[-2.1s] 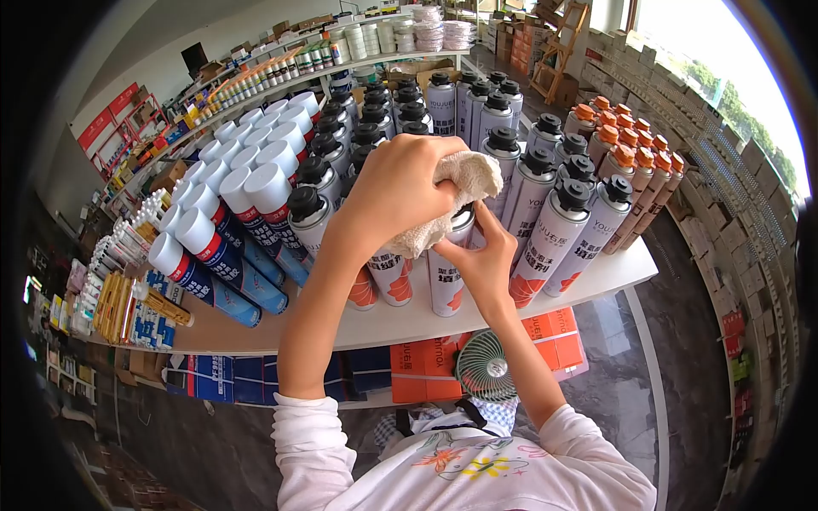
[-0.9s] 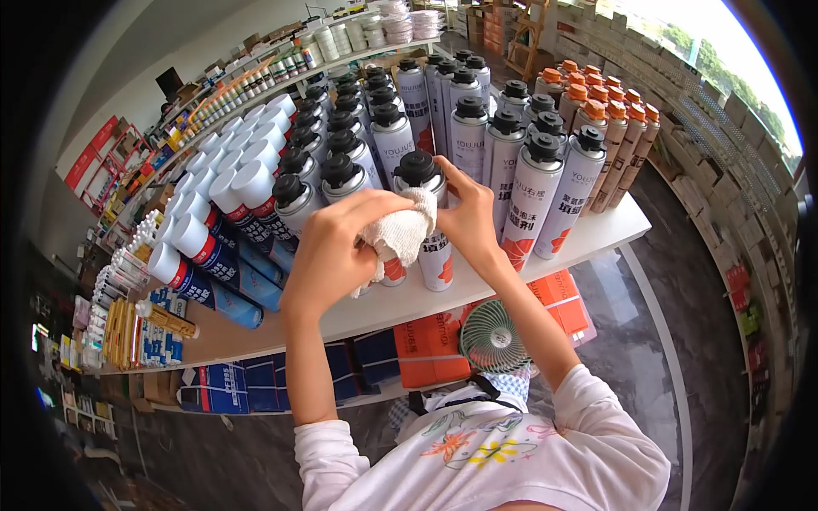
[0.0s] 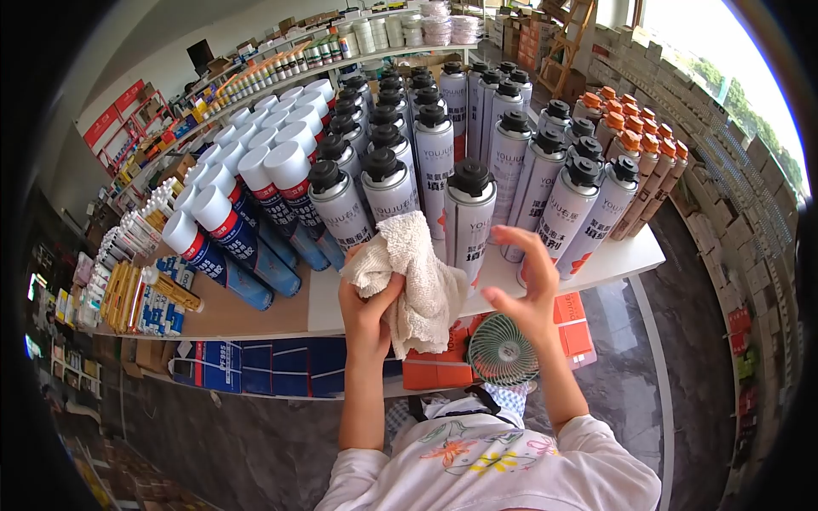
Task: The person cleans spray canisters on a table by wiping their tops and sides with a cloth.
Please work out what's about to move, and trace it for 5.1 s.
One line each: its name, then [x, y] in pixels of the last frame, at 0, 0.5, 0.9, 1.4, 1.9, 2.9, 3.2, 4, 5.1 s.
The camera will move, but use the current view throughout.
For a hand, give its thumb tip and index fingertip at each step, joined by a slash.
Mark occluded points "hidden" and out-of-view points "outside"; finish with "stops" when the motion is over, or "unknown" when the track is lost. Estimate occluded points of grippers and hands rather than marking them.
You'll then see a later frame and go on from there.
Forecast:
off-white cleaning cloth: [409, 278] [403, 280] [424, 274] [436, 316] [413, 174] [434, 211] [427, 206] [436, 200] [433, 224]
left hand: [401, 273]/[383, 246] [380, 286]/[366, 252] [392, 293]/[337, 243] [456, 335]/[442, 297] [422, 197]/[396, 154] [438, 202]/[429, 175] [431, 202]/[425, 171] [437, 197]/[432, 168] [436, 232]/[437, 195]
right hand: [473, 287]/[499, 225] [432, 327]/[438, 262] [456, 297]/[460, 255] [468, 326]/[439, 301] [454, 228]/[509, 169] [449, 233]/[472, 187] [444, 254]/[454, 200] [441, 229]/[471, 183] [442, 222]/[474, 182]

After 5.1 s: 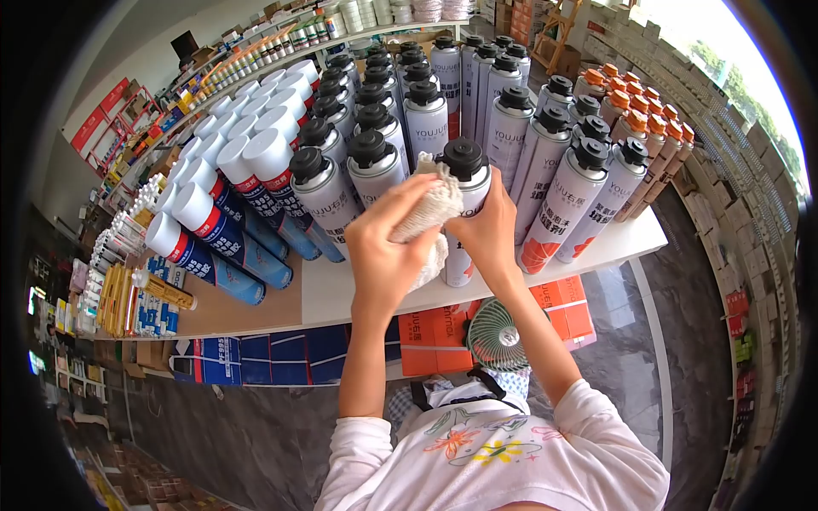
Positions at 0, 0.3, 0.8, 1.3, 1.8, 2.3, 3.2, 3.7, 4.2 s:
off-white cleaning cloth: [428, 215] [398, 238] [432, 183] [464, 180] [429, 189] [457, 175] [425, 209] [466, 178] [447, 178]
white spray canister with black cap: [463, 220] [462, 226] [470, 229] [482, 222] [475, 223] [482, 221] [481, 233] [491, 219] [483, 221]
left hand: [431, 222]/[431, 182] [399, 237]/[394, 195] [429, 194]/[425, 157] [461, 210]/[479, 177] [435, 167]/[426, 145] [459, 213]/[483, 187] [425, 209]/[420, 169] [473, 198]/[488, 170] [448, 176]/[445, 148]
right hand: [437, 209]/[472, 164] [444, 218]/[485, 155] [451, 219]/[483, 181] [453, 205]/[496, 183] [444, 207]/[493, 190] [460, 197]/[496, 187] [450, 212]/[491, 171] [457, 196]/[502, 185] [447, 199]/[496, 185]

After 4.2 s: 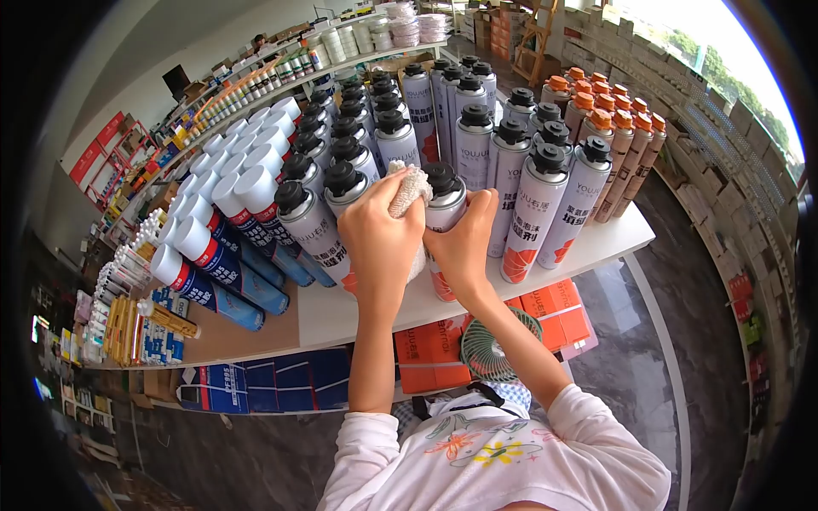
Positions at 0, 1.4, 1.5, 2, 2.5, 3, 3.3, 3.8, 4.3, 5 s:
off-white cleaning cloth: [409, 198] [375, 259] [376, 260] [377, 258] [379, 248] [399, 205] [404, 211] [399, 205] [392, 205] [391, 210]
left hand: [410, 197]/[405, 171] [368, 257]/[361, 221] [367, 260]/[362, 224] [373, 261]/[368, 225] [375, 251]/[370, 216] [406, 212]/[400, 188] [415, 229]/[411, 196] [404, 208]/[397, 181] [395, 211]/[394, 179] [392, 217]/[393, 184]
right hand: [416, 218]/[460, 200] [430, 246]/[451, 179] [433, 242]/[447, 181] [407, 228]/[454, 190] [419, 245]/[447, 182] [405, 230]/[446, 203] [407, 225]/[447, 205] [407, 231]/[449, 204] [408, 233]/[448, 205] [408, 239]/[448, 207]

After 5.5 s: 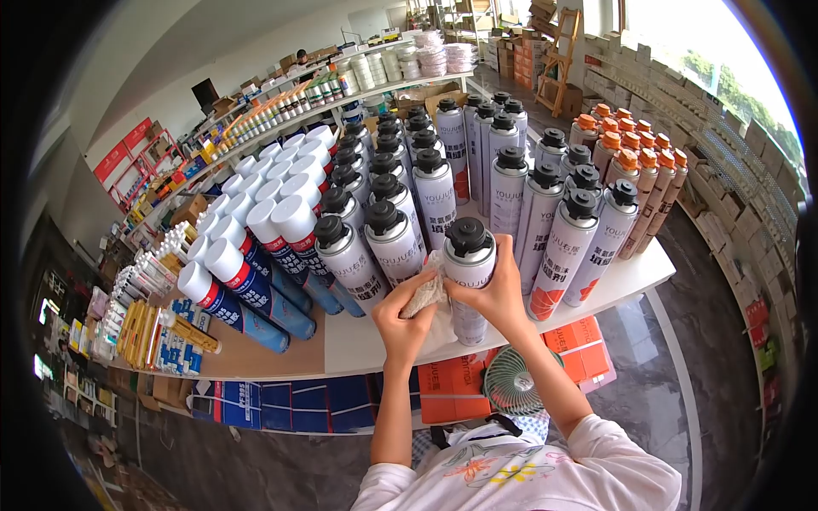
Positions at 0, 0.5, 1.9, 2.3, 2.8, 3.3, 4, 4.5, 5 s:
off-white cleaning cloth: [427, 289] [422, 285] [436, 282] [429, 284] [431, 264] [436, 254] [429, 263] [454, 262] [452, 271]
left hand: [429, 298]/[429, 271] [424, 291]/[421, 262] [439, 283]/[442, 259] [438, 283]/[429, 256] [445, 274]/[440, 247] [436, 273]/[434, 245] [438, 270]/[434, 243] [451, 280]/[454, 250] [456, 268]/[448, 245]

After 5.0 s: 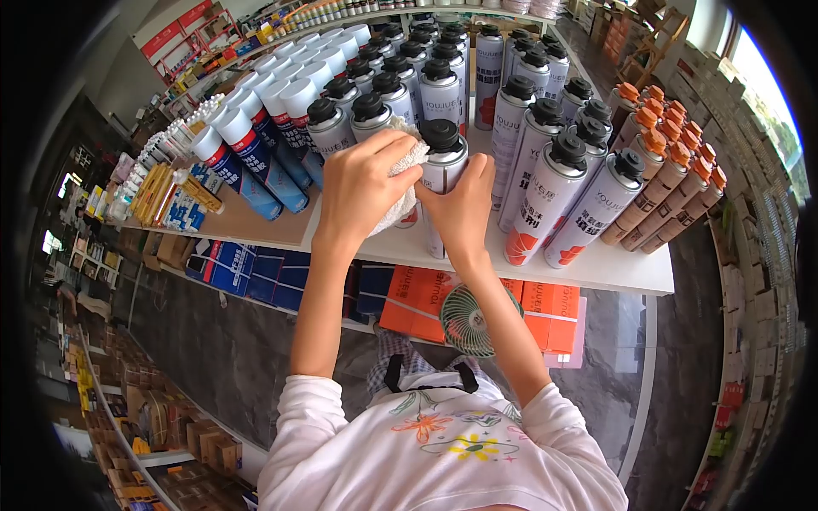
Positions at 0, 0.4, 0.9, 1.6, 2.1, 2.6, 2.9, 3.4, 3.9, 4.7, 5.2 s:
off-white cleaning cloth: [404, 166] [385, 179] [397, 164] [385, 188] [404, 161] [400, 163] [387, 176] [383, 180] [384, 164] [367, 206] [396, 236]
left hand: [409, 165]/[406, 141] [397, 167]/[397, 140] [400, 161]/[400, 135] [389, 183]/[383, 158] [417, 180]/[408, 159] [409, 174]/[406, 153] [398, 170]/[394, 149] [394, 169]/[387, 144] [399, 153]/[391, 132] [343, 182]/[342, 160] [365, 212]/[374, 192]
right hand: [416, 183]/[461, 166] [411, 183]/[455, 163] [414, 182]/[458, 166] [419, 190]/[456, 142] [420, 182]/[458, 157] [415, 181]/[456, 161] [415, 176]/[459, 155] [417, 191]/[446, 145] [413, 180]/[450, 156] [422, 199]/[487, 168] [415, 222]/[413, 221]

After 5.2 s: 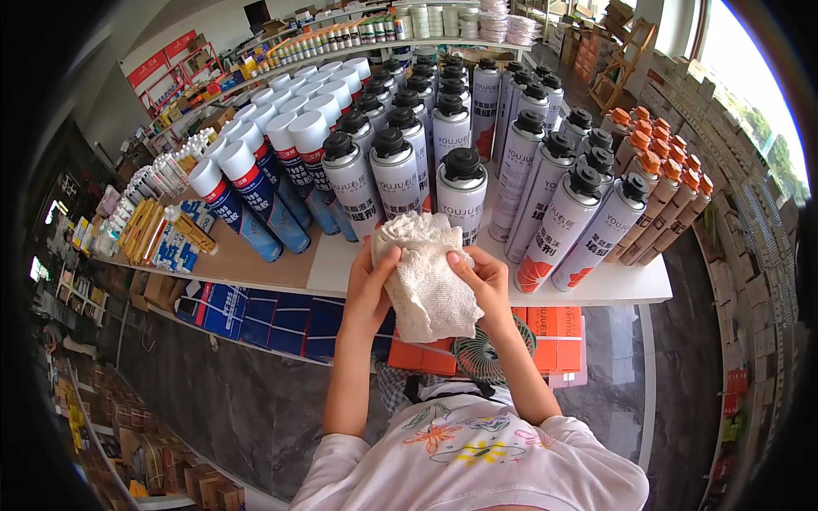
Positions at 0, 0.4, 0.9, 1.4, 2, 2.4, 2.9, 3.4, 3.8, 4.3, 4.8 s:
off-white cleaning cloth: [426, 275] [412, 282] [401, 274] [463, 221] [463, 240] [469, 209] [481, 211] [481, 212] [474, 212] [454, 252] [458, 236]
white spray canister with black cap: [460, 215] [460, 215] [459, 225] [460, 212] [465, 206] [468, 217] [475, 220] [477, 220] [477, 218] [476, 208] [481, 205]
left hand: [395, 251]/[398, 230] [397, 296]/[397, 268] [413, 300]/[381, 262] [464, 241]/[479, 218] [461, 256]/[478, 235] [475, 231]/[486, 203] [477, 226]/[494, 202] [485, 228]/[492, 204] [478, 223]/[476, 199] [451, 264]/[457, 239] [455, 246]/[457, 219]
right hand: [446, 259]/[440, 259] [447, 255]/[467, 224] [442, 159]/[437, 154] [450, 163]/[446, 154] [448, 158]/[459, 149] [451, 154]/[488, 154] [463, 156]/[476, 156] [463, 149]/[484, 154] [474, 150]/[483, 154] [459, 155]/[489, 143] [485, 179]/[469, 149]

